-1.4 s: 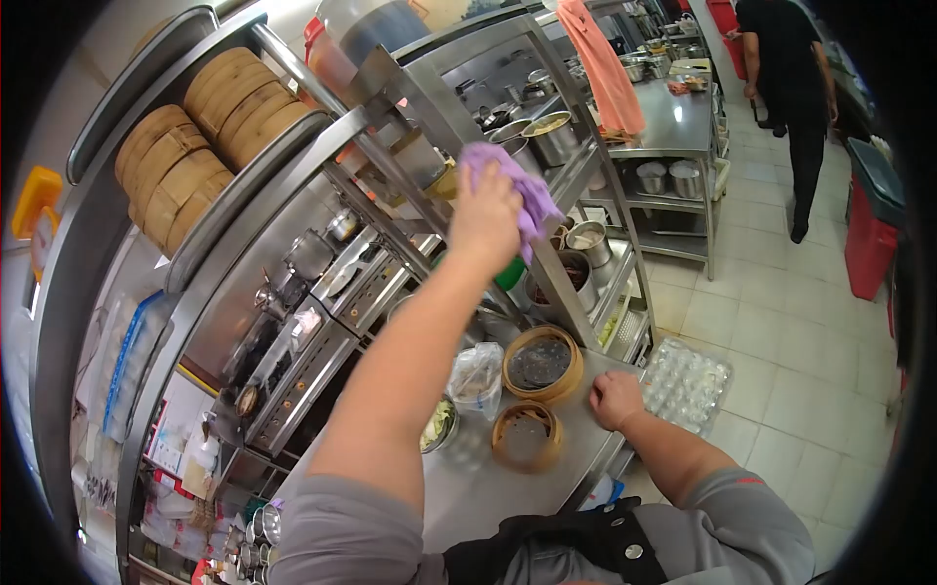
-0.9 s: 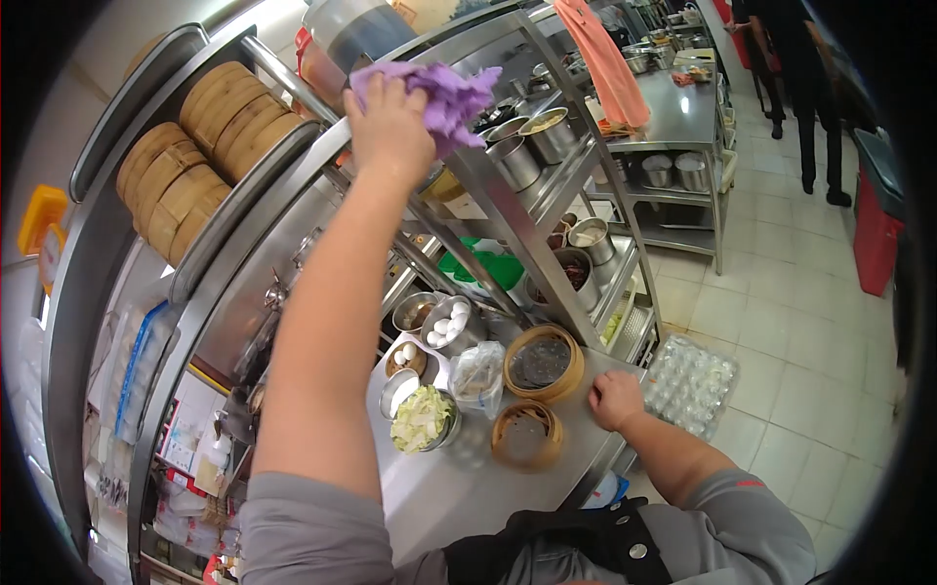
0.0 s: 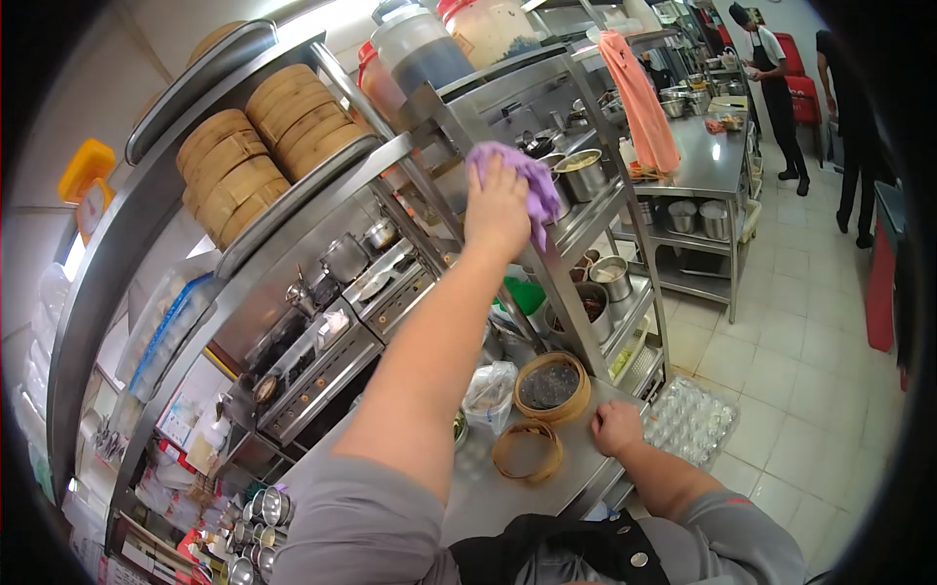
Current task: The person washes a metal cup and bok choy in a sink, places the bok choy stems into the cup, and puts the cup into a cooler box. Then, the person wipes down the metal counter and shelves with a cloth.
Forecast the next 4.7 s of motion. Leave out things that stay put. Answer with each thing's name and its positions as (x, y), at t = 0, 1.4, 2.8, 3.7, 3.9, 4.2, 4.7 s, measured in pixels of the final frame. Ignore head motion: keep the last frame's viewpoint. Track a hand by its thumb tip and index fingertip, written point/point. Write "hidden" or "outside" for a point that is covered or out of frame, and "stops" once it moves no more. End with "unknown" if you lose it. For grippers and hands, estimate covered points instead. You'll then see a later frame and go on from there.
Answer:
purple cloth: (520, 178) (383, 509) (434, 518) (448, 561) stops
left hand: (521, 205)/(521, 179) (364, 504)/(352, 485) (444, 535)/(436, 513) (461, 574)/(443, 558) stops
right hand: (597, 419)/(603, 418) (599, 420)/(603, 419) outside unknown

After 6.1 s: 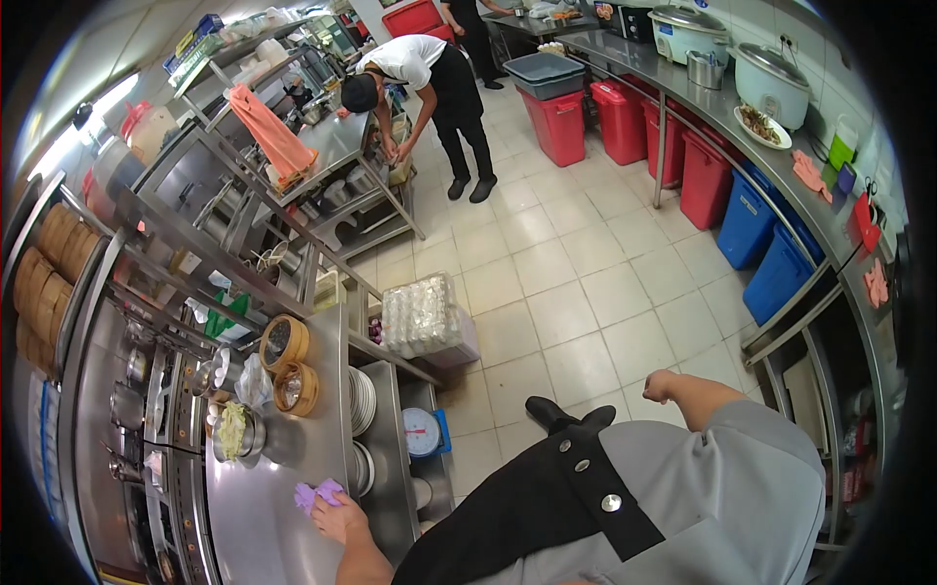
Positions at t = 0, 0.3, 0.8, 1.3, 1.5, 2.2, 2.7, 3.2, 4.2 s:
right hand: (649, 395)/(650, 396) (650, 395)/(651, 396) (653, 397)/(658, 401) (650, 405)/(652, 405) (650, 402)/(653, 400) (629, 403)/(631, 400) (623, 410)/(626, 407) (630, 410)/(632, 406) (626, 417)/(628, 408)

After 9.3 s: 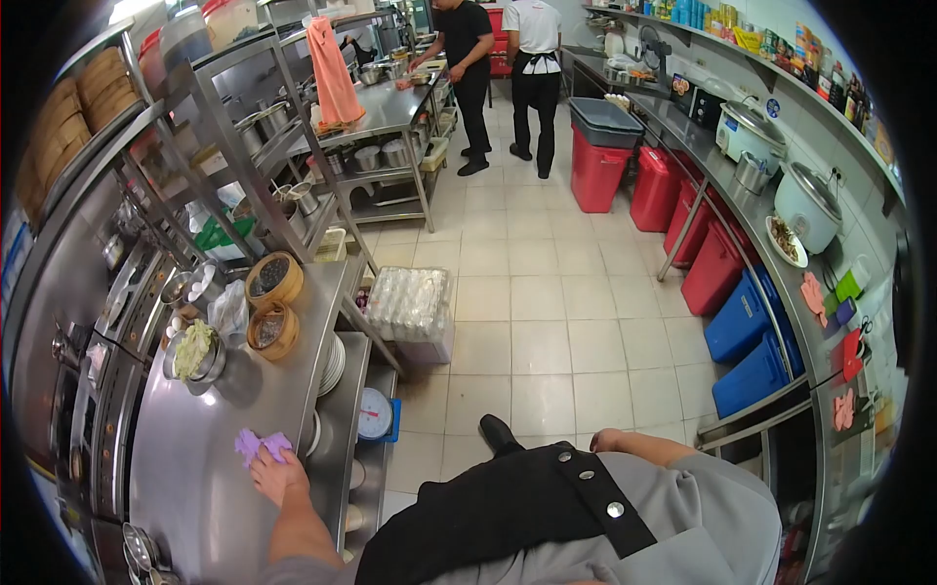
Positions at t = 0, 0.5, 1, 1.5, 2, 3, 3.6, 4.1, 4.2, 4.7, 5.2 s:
left hand: (282, 453)/(260, 448) (282, 453)/(260, 448) (283, 453)/(259, 447) (276, 453)/(247, 450) (269, 450)/(245, 455) (262, 459)/(250, 460) (260, 462)/(242, 458) (274, 448)/(249, 454) stops

